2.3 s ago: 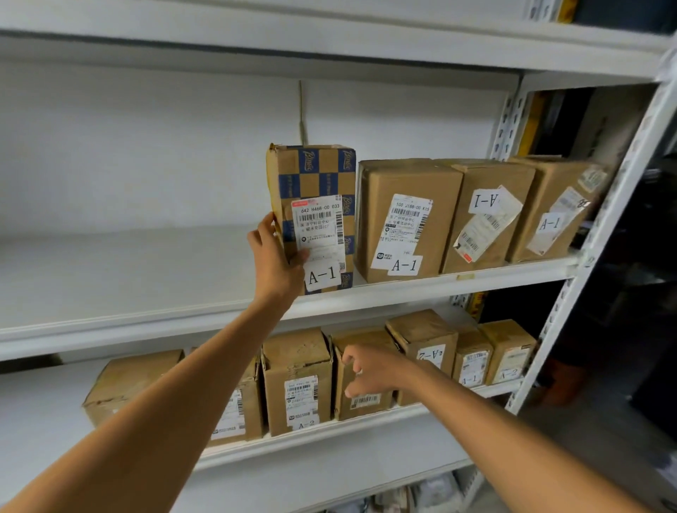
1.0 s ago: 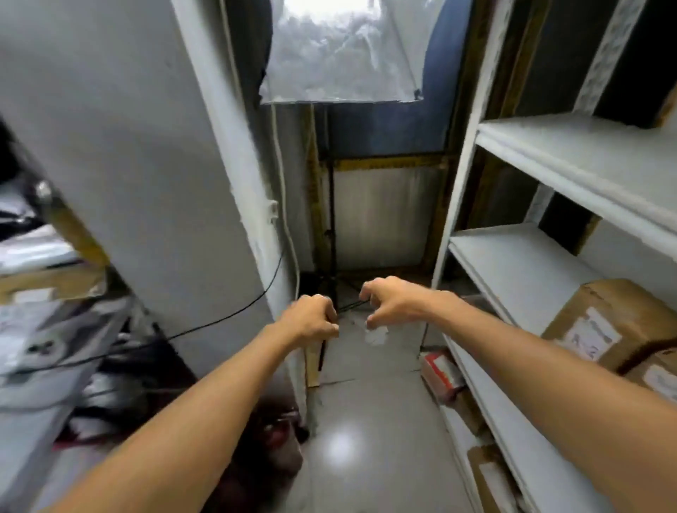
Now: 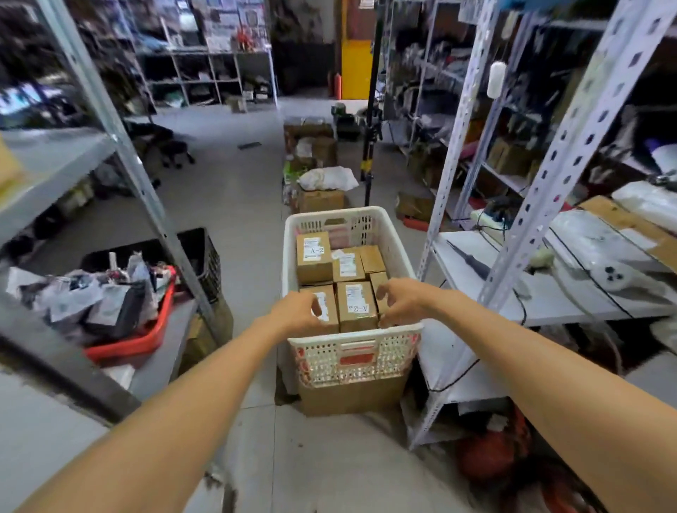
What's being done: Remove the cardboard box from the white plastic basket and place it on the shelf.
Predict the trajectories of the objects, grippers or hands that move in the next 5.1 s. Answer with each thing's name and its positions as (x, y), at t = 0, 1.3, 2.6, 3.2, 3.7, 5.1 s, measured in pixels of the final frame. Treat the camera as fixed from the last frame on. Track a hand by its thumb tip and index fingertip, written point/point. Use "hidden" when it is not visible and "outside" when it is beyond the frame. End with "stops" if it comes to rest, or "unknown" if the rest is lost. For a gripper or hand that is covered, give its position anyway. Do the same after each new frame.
brown cardboard box labeled A-2: (314, 257) (314, 257) (329, 270) (334, 275) (347, 214) (615, 428)
left hand: (332, 324)/(320, 312) (316, 264)/(312, 262) (324, 271)/(308, 268) (332, 277)/(315, 259) (337, 221)/(324, 192) (564, 445)/(579, 326)
right hand: (377, 321)/(376, 294) (355, 260)/(356, 255) (335, 262)/(344, 265) (337, 277)/(345, 261) (344, 220)/(362, 198) (594, 482)/outside

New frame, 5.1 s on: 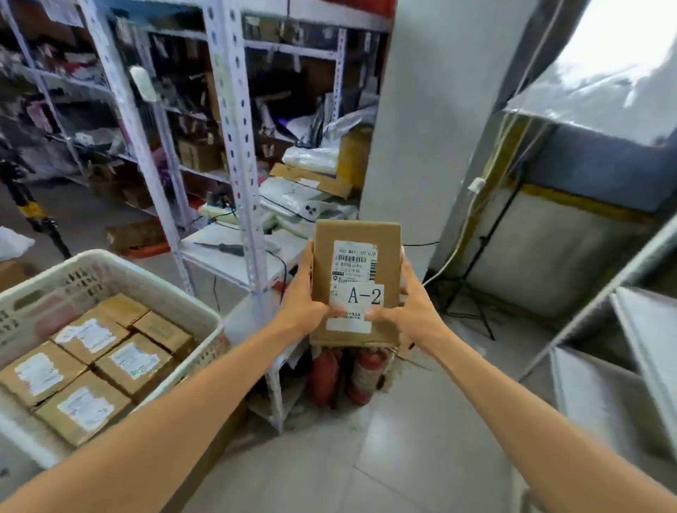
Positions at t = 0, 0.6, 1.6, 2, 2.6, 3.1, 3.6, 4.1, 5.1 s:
brown cardboard box labeled A-2: (357, 282) (655, 288) outside outside outside outside outside outside hidden
left hand: (345, 311)/(313, 241) (602, 310)/(631, 216) (641, 333)/outside (653, 309)/(669, 298) outside outside (657, 288)/(676, 283) (584, 259)/(582, 249) (327, 303)/(315, 291)
right hand: (365, 316)/(395, 249) (637, 332)/outside (670, 354)/outside (666, 324)/outside outside outside (671, 286)/outside (595, 263)/(600, 254) (353, 288)/(340, 269)

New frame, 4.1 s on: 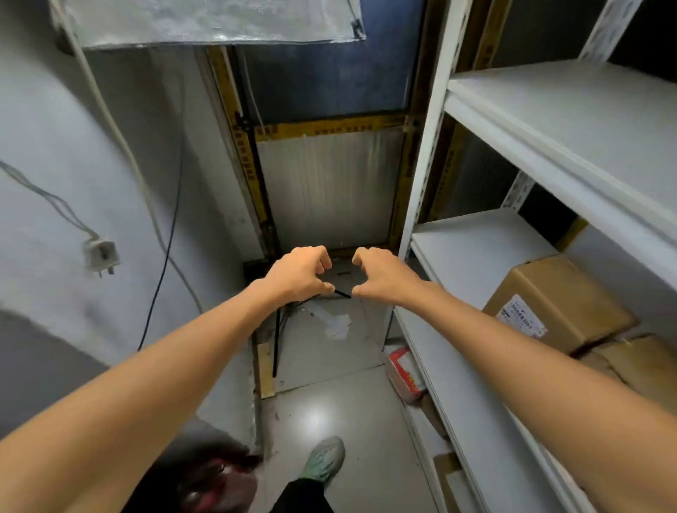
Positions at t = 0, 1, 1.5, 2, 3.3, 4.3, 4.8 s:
left hand: (337, 286)/(330, 264) outside unknown
right hand: (352, 288)/(353, 262) outside unknown

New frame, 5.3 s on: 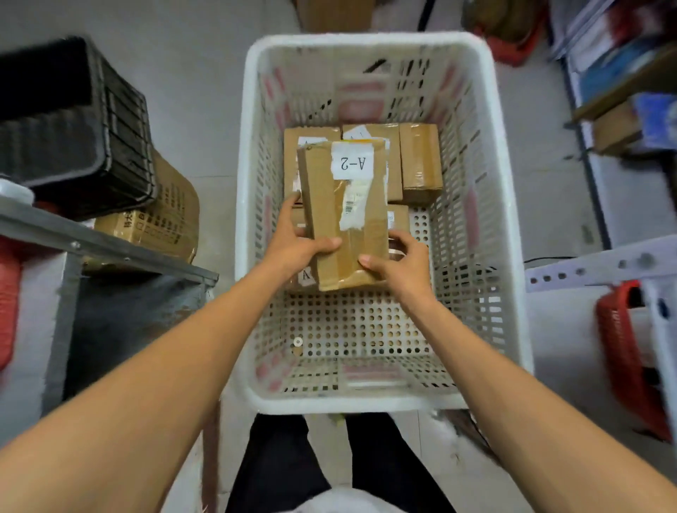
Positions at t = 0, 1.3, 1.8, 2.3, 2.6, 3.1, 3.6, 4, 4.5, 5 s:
narrow cardboard box with yellow tape: (346, 214) outside hidden hidden hidden hidden hidden hidden hidden hidden

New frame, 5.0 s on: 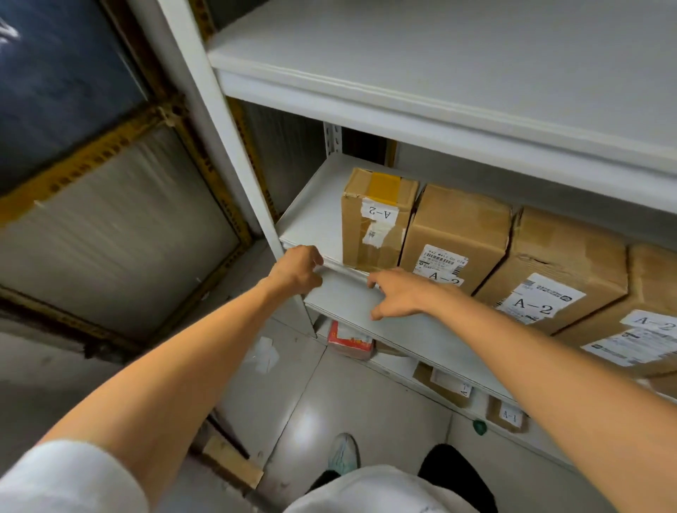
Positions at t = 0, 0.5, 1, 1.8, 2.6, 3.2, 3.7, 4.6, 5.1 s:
left hand: (317, 280)/(319, 261) (297, 380)/(281, 366) outside unknown
right hand: (369, 314)/(365, 280) (339, 372)/(313, 332) outside unknown

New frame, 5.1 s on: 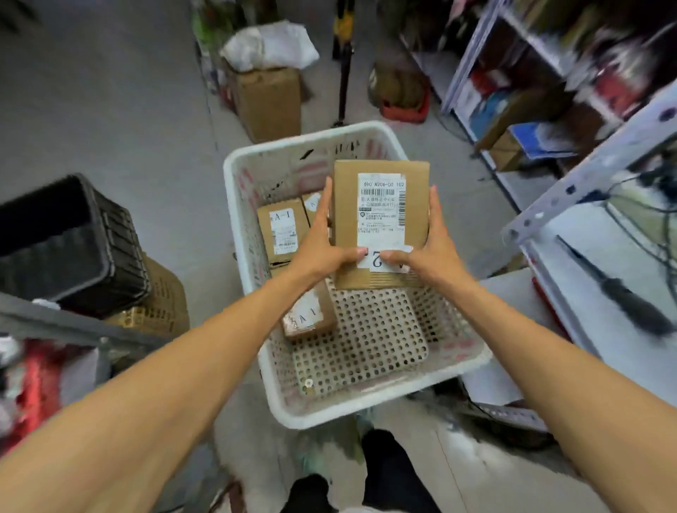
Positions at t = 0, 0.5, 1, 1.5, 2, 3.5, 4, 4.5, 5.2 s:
brown cardboard box with inverted A-2 label: (381, 223) (455, 221) outside hidden hidden hidden outside hidden hidden
left hand: (366, 256)/(329, 182) (422, 299)/(351, 86) outside unknown
right hand: (382, 258)/(432, 190) (449, 309)/(646, 127) outside unknown

